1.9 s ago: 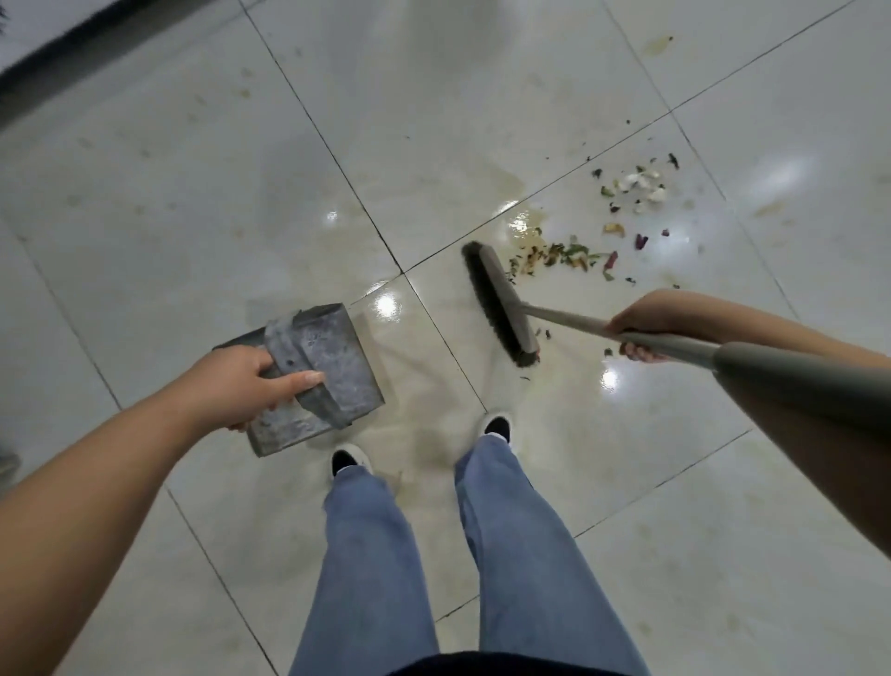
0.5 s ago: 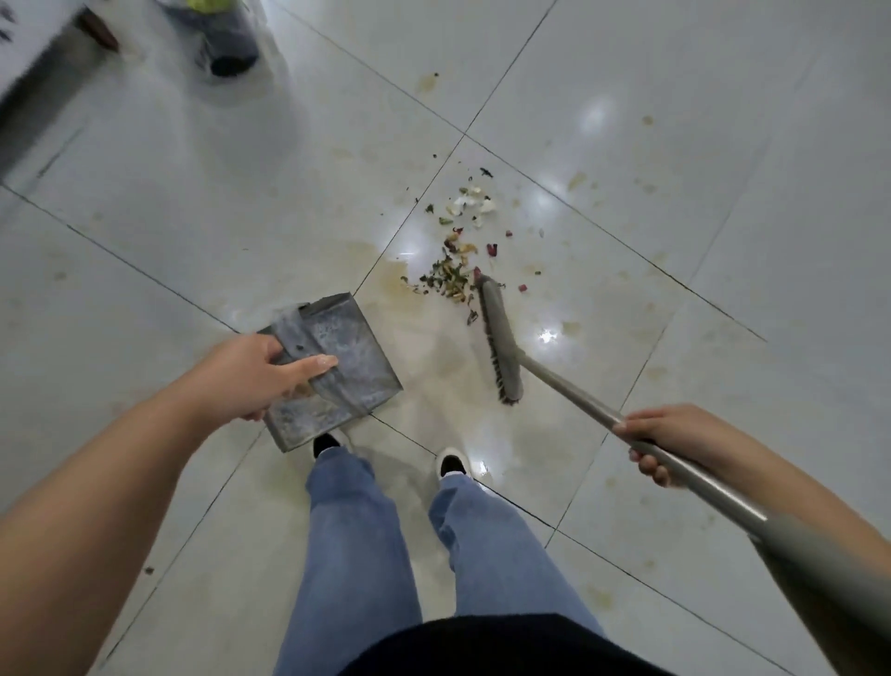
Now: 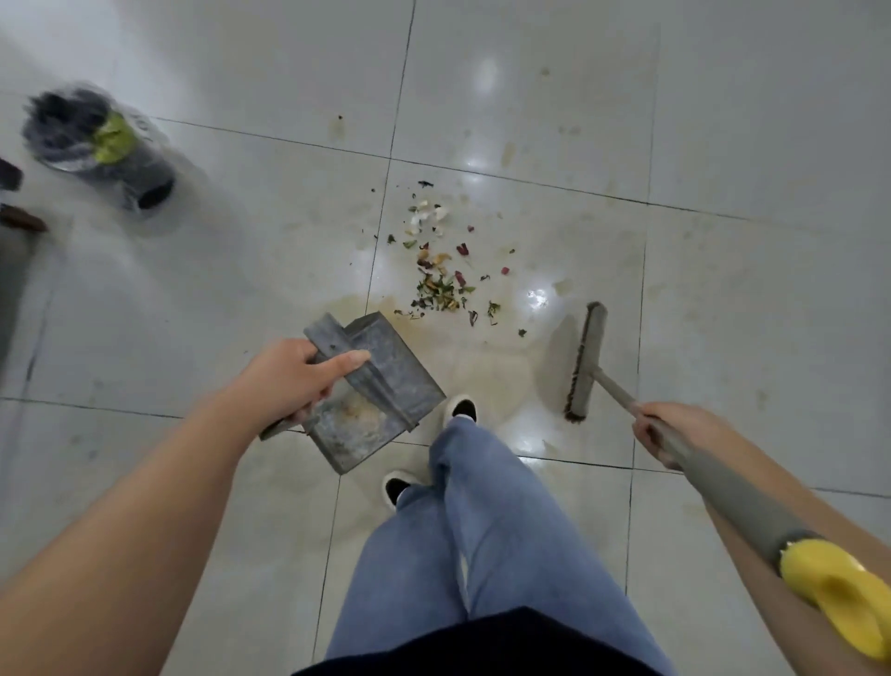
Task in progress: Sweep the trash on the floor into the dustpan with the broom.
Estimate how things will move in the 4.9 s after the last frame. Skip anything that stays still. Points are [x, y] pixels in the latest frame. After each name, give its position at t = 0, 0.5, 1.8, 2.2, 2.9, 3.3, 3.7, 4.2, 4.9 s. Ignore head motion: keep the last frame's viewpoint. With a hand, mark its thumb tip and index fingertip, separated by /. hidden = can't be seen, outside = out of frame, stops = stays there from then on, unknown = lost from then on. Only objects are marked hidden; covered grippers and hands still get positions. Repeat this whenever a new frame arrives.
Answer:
grey broom with yellow handle tip: [635, 408] [537, 315] [462, 203] [482, 162] [368, 23] [405, 71] [375, 39] [434, 98] [428, 183]
grey metal dustpan with long handle: [365, 390] [327, 253] [251, 142] [233, 144] [170, 101] [144, 59] [197, 82] [272, 187] [248, 271]
pile of vegetable scraps and paper bits: [440, 268] [440, 268] [409, 226] [400, 232] [400, 232] [375, 188] [359, 123] [367, 129] [354, 184]
left hand: [371, 350]/[321, 388] [314, 230]/[265, 254] [247, 120]/[198, 137] [233, 131]/[195, 155] [169, 94]/[138, 122] [175, 69]/[141, 98] [237, 86]/[203, 108] [280, 165]/[267, 216] [283, 283]/[263, 303]
right hand: [633, 407]/[633, 411] [527, 308]/[536, 293] [457, 211]/[454, 206] [483, 173]/[477, 171] [354, 16]/[352, 20] [434, 53]/[419, 71] [395, 32]/[386, 46] [453, 85]/[437, 100] [433, 183]/[430, 186]

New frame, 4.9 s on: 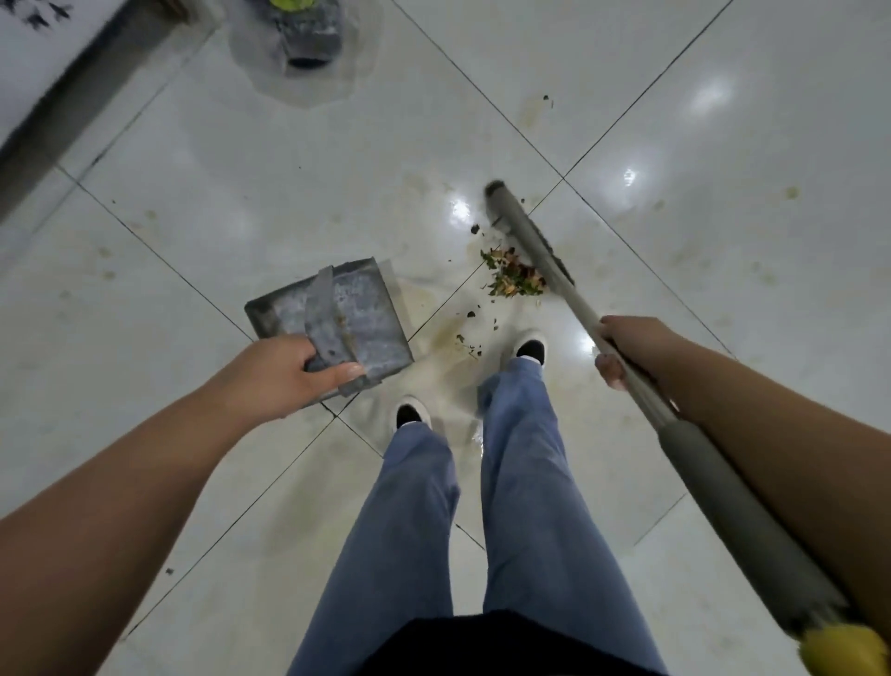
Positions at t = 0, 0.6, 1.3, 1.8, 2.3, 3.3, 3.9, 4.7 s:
grey broom with yellow handle tip: [596, 332] [563, 317] [597, 299] [629, 362] [662, 375] [619, 461] [560, 486] [615, 446]
grey metal dustpan with long handle: [333, 330] [322, 372] [343, 401] [325, 395] [346, 404] [341, 378] [329, 360] [352, 381]
pile of vegetable scraps and paper bits: [515, 273] [512, 286] [524, 309] [528, 314] [491, 319] stops
left hand: [361, 365]/[324, 384] [357, 412]/[329, 423] [384, 441]/[351, 445] [373, 436]/[326, 460] [374, 431]/[338, 450] [372, 409]/[326, 407] [363, 395]/[326, 395] [317, 409]/[285, 424]
right hand: [602, 335]/[596, 338] [576, 338]/[571, 330] [601, 306]/[603, 310] [680, 376]/[653, 367] [665, 385]/[663, 398] [615, 456]/[616, 463] [560, 484]/[553, 486] [617, 447]/[615, 462]

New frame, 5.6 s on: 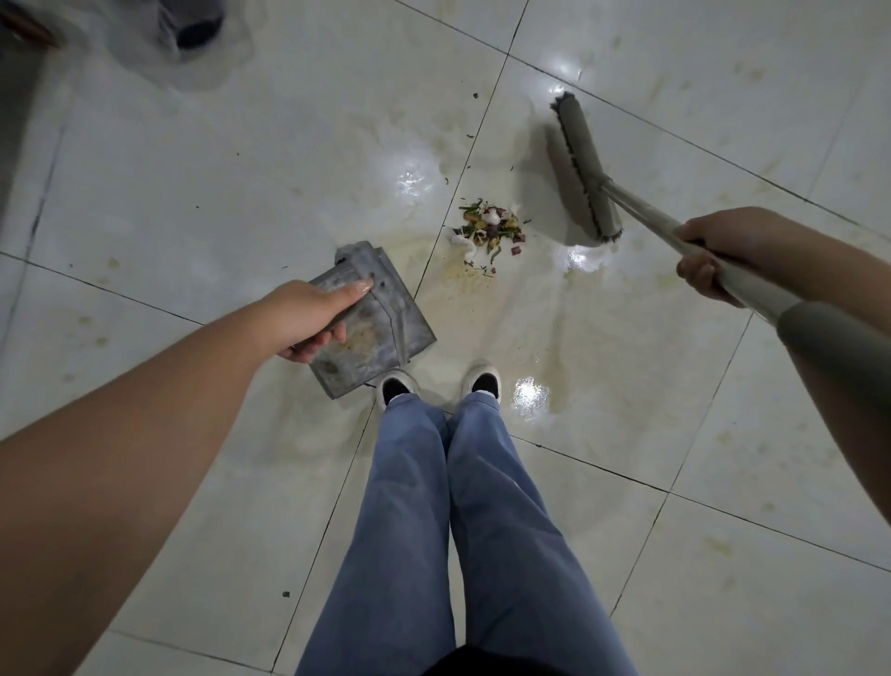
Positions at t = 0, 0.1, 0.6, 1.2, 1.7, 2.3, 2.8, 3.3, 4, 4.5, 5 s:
grey broom with yellow handle tip: [674, 234] [674, 230] [622, 248] [510, 388] [599, 333] [586, 310] [561, 347] [506, 454] [575, 329] [532, 298] [606, 482]
grey metal dustpan with long handle: [365, 323] [363, 326] [366, 316] [347, 324] [334, 332] [326, 348] [270, 376] [239, 470] [416, 517] [439, 480] [437, 512]
pile of vegetable scraps and paper bits: [489, 233] [489, 233] [489, 233] [353, 345] [365, 322] [356, 321] [311, 318] [307, 364] [430, 437] [437, 453] [439, 464]
left hand: [367, 276]/[343, 334] [360, 287]/[341, 337] [366, 273]/[347, 317] [340, 299]/[323, 344] [303, 337]/[298, 367] [200, 413]/[197, 443] [275, 538]/[300, 548] [287, 543]/[320, 560] [376, 521]/[389, 566] [412, 484]/[418, 517] [418, 502]/[421, 537]
right hand: [676, 240]/[679, 246] [673, 239]/[682, 245] [623, 254]/[626, 257] [512, 391]/[489, 395] [598, 337]/[573, 321] [575, 301]/[598, 325] [556, 338]/[571, 361] [500, 441]/[510, 469] [571, 340]/[597, 354] [523, 303]/[535, 307] [618, 489]/[617, 504]

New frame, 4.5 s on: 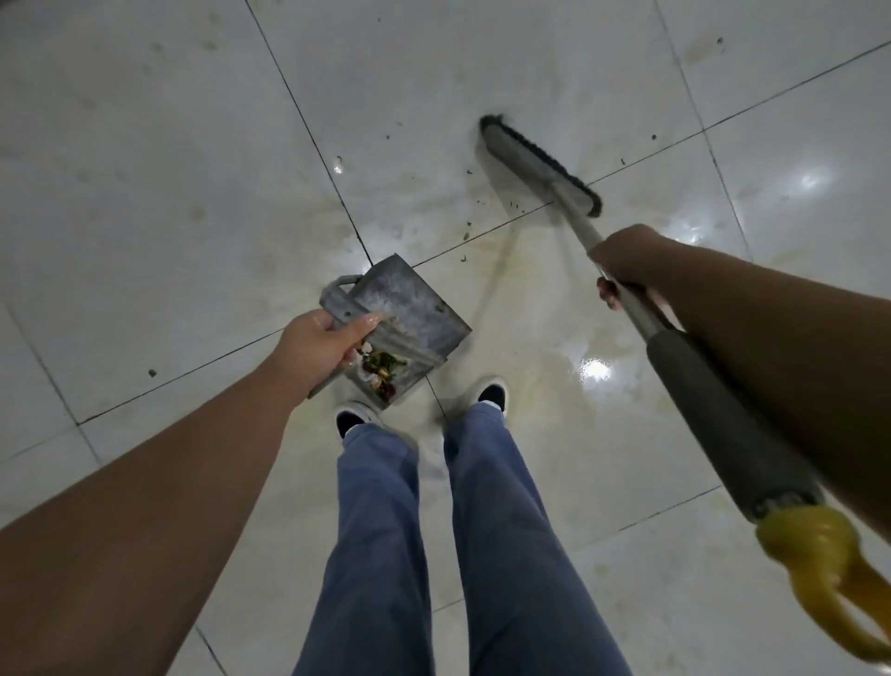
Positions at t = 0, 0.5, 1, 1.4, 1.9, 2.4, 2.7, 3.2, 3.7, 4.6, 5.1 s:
grey broom with yellow handle tip: [601, 256] [546, 426] [567, 267] [455, 440] [519, 413] [396, 517] [423, 476] [360, 572] [395, 536] [323, 529] [359, 492]
grey metal dustpan with long handle: [398, 329] [375, 346] [339, 365] [322, 383] [278, 466] [281, 491] [257, 502] [238, 541] [243, 535] [238, 535] [232, 544]
pile of vegetable scraps and paper bits: [379, 369] [360, 384] [336, 403] [326, 417] [287, 497] [291, 511] [272, 531] [257, 558] [260, 563] [254, 564] [248, 573]
left hand: [375, 311]/[355, 340] [369, 325]/[345, 351] [340, 337]/[325, 371] [324, 341]/[309, 370] [293, 451]/[275, 471] [281, 454]/[264, 481] [263, 492]/[257, 504] [233, 525]/[237, 541] [234, 532]/[236, 547] [235, 530]/[238, 545] [235, 536]/[223, 562]
right hand: [591, 255]/[596, 268] [551, 439]/[538, 452] [563, 279]/[567, 277] [468, 479]/[458, 447] [547, 442]/[530, 434] [415, 539]/[395, 536] [442, 499]/[416, 497] [365, 603]/[353, 573] [419, 552]/[389, 551] [309, 566]/[368, 499] [360, 499]/[372, 502]

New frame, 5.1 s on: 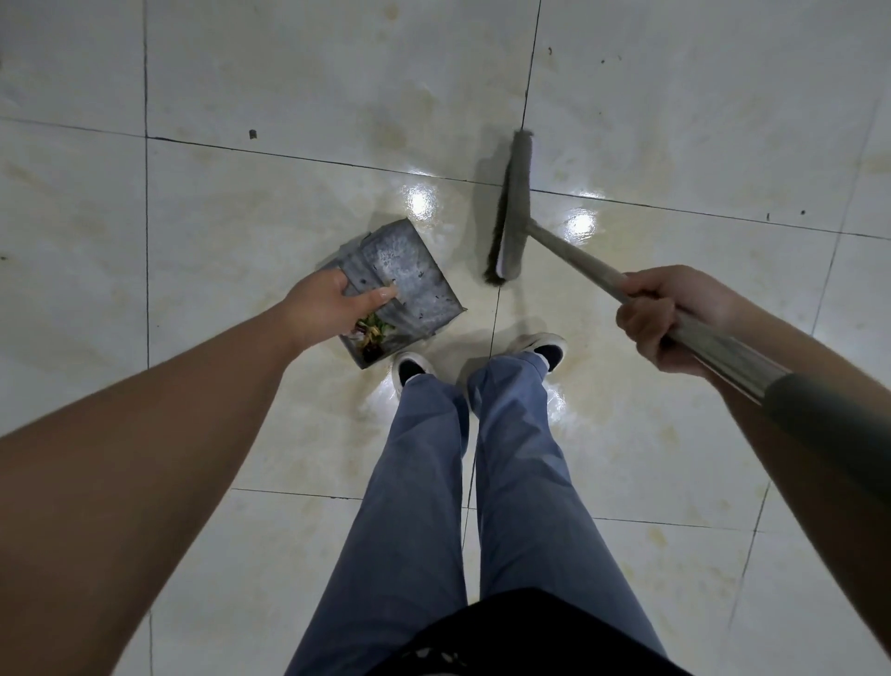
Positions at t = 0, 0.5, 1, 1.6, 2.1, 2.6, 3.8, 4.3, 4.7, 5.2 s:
grey broom with yellow handle tip: [620, 286] [551, 301] [546, 352] [608, 421] [544, 454] [510, 514] [486, 490] [450, 617] outside outside
grey metal dustpan with long handle: [390, 293] [372, 294] [367, 306] [339, 353] [364, 429] [351, 452] [285, 497] [309, 507] [313, 582] [525, 658]
pile of vegetable scraps and paper bits: [369, 333] [351, 334] [349, 350] [327, 405] [347, 463] [339, 485] [275, 533] [292, 539] [290, 616] outside
left hand: [394, 287]/[375, 302] [390, 292]/[358, 302] [378, 304]/[354, 321] [362, 360]/[335, 366] [363, 407]/[348, 417] [349, 434]/[327, 444] [303, 484]/[288, 492] [305, 494]/[290, 493] [300, 527]/[277, 566] [544, 589]/[489, 633]
right hand: [602, 297]/[643, 295] [548, 327]/[549, 315] [546, 373]/[536, 357] [604, 443]/[603, 424] [538, 472]/[532, 462] [511, 535]/[500, 507] [484, 523]/[469, 494] [453, 638]/[434, 622] outside outside

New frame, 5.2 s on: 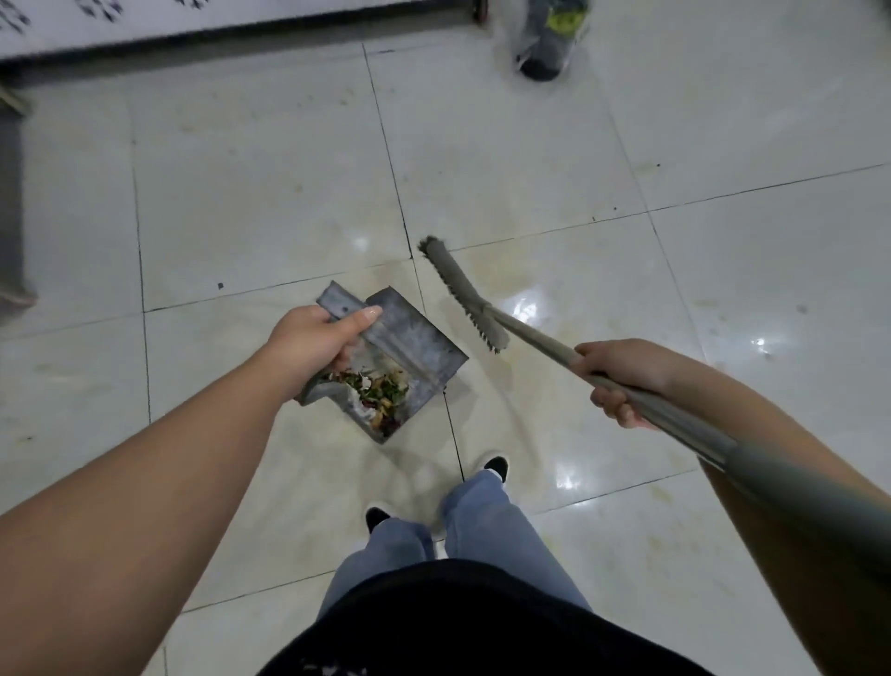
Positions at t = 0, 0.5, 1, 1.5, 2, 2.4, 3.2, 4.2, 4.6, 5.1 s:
grey broom with yellow handle tip: [576, 362] [814, 305] outside outside outside outside [806, 82] [742, 115] [743, 41] outside
grey metal dustpan with long handle: [390, 362] [560, 294] [676, 172] [760, 81] [764, 47] [767, 37] [731, 132] [684, 185] [696, 164] [613, 50]
pile of vegetable scraps and paper bits: [377, 394] [551, 330] [665, 205] [748, 99] [760, 63] [768, 52] [743, 148] [704, 207] [713, 180] [628, 65]
left hand: [376, 308]/[355, 338] [551, 187]/[529, 219] [685, 78]/[661, 99] [770, 17]/[751, 29] [753, 16]/[743, 30] [751, 26]/[756, 31] [722, 132]/[728, 146] [690, 188]/[691, 206] [672, 146]/[681, 171] [592, 42]/[604, 65]
right hand: [574, 367]/[557, 361] [795, 300]/[817, 315] outside outside outside outside [796, 89]/[818, 77] [733, 126]/[752, 108] [731, 56]/[749, 32] outside

